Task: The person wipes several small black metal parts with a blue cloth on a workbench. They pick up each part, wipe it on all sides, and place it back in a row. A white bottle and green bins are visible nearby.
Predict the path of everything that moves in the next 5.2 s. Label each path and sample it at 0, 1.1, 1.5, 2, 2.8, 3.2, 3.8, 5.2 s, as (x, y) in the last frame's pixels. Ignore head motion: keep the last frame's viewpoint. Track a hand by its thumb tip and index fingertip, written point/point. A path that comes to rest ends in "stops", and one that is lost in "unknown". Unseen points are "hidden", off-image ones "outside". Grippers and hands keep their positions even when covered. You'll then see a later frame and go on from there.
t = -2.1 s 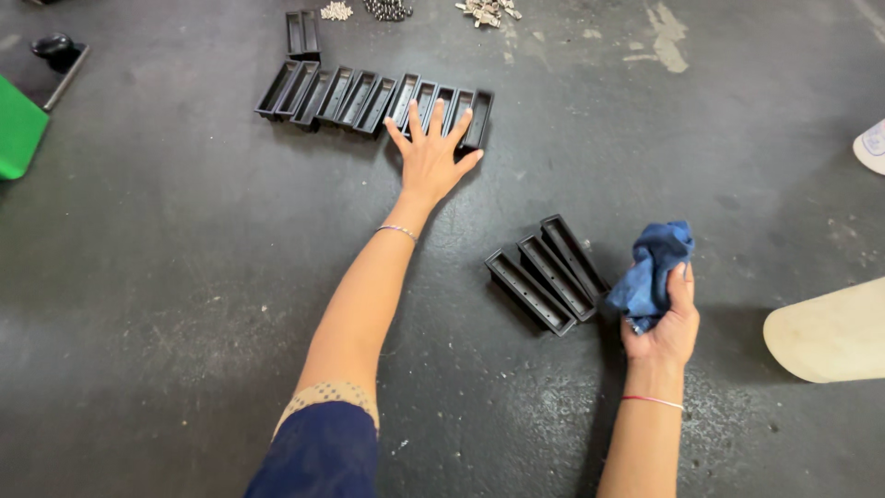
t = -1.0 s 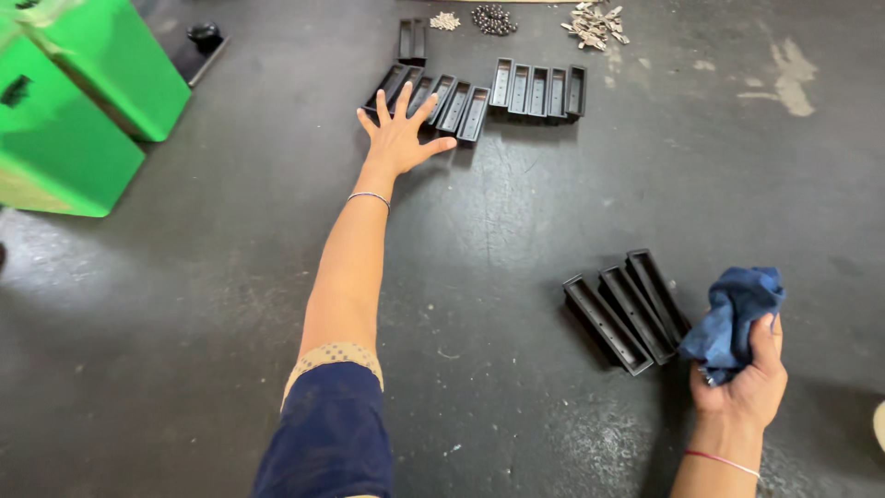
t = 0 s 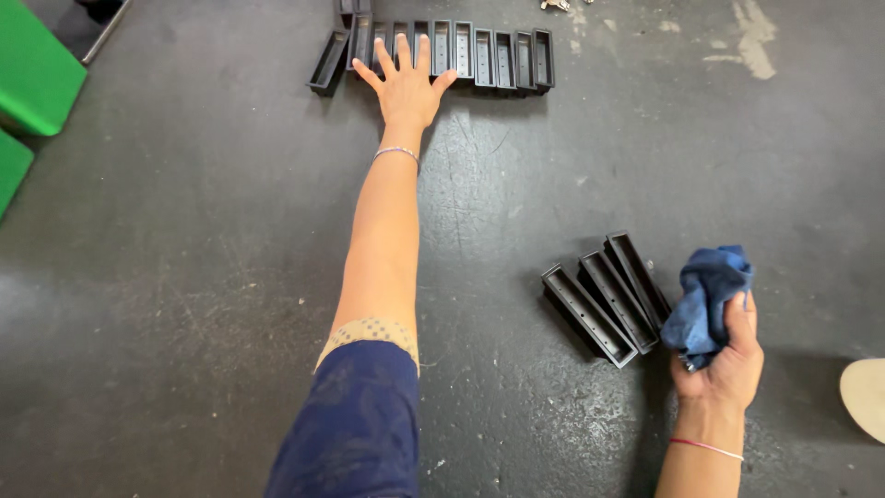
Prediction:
blue cloth: (707, 302) (707, 297) (721, 285) (725, 262) (435, 299) (348, 370) (424, 314) (443, 301)
black rectangular metal part: (589, 317) (589, 317) (579, 316) (417, 344) (436, 347) (367, 293) (423, 354) (434, 343)
row of about six black metal parts: (398, 50) (388, 72) stops
left hand: (458, 70)/(422, 29) (479, 147)/(463, 80) (537, 301)/(545, 264) (392, 283)/(415, 286) (429, 267)/(450, 251) (347, 247)/(366, 225) (424, 275)/(444, 254) (425, 273)/(451, 251)
right hand: (741, 296)/(735, 269) (749, 297)/(733, 271) (759, 292)/(732, 270) (769, 274)/(749, 244) (447, 323)/(441, 298) (394, 387)/(359, 380) (456, 329)/(442, 317) (453, 323)/(454, 298)

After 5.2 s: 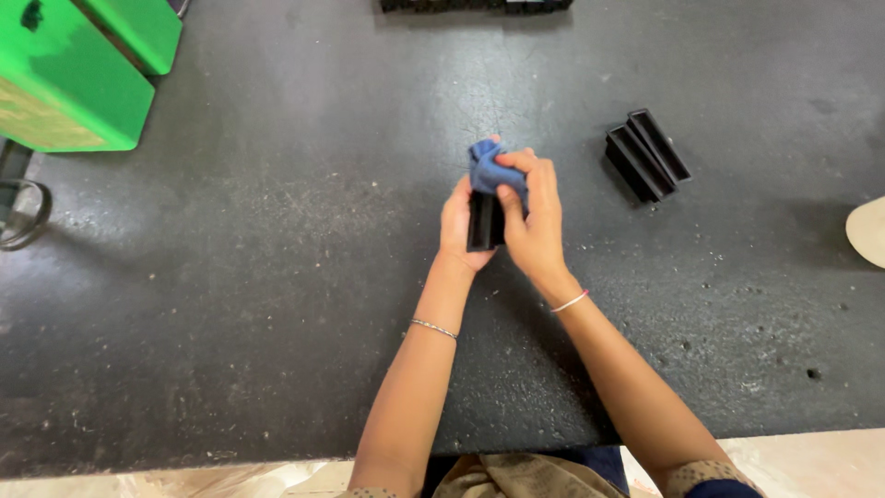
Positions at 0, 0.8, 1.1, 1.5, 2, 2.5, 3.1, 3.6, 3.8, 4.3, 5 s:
blue cloth: (494, 167) (538, 169) (533, 169) (502, 161) (429, 243) (433, 214) (525, 160) (524, 161) (524, 159) (433, 223) (405, 262)
black rectangular metal part: (485, 214) (440, 178) (461, 187) (504, 215) (395, 180) (426, 180) (437, 180) (450, 186) (466, 193) (447, 180) (415, 181)
left hand: (472, 169)/(493, 151) (419, 145)/(448, 144) (439, 153)/(463, 148) (485, 163)/(508, 165) (352, 165)/(384, 150) (392, 167)/(420, 161) (413, 145)/(447, 133) (428, 143)/(455, 162) (451, 150)/(473, 165) (423, 152)/(444, 168) (383, 152)/(409, 158)
right hand: (502, 189)/(503, 162) (539, 165)/(544, 140) (536, 166)/(541, 139) (525, 179)/(515, 156) (469, 246)/(434, 235) (472, 226)/(444, 212) (533, 166)/(533, 146) (530, 162)/(532, 144) (529, 166)/(530, 146) (466, 234)/(441, 219) (441, 256)/(420, 246)

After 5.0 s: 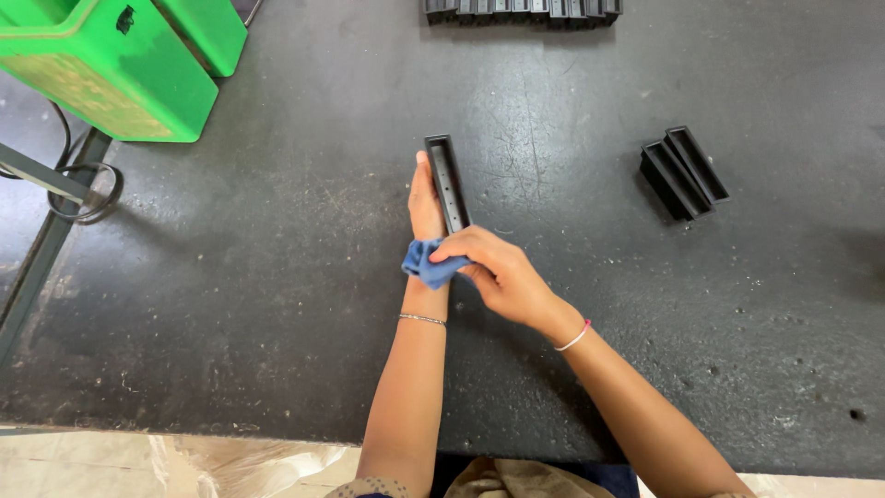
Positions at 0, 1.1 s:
blue cloth: (431, 261) (605, 156)
black rectangular metal part: (448, 187) (516, 217)
left hand: (420, 157)/(444, 164) (497, 169)/(524, 179)
right hand: (467, 259)/(447, 247) (610, 166)/(617, 147)

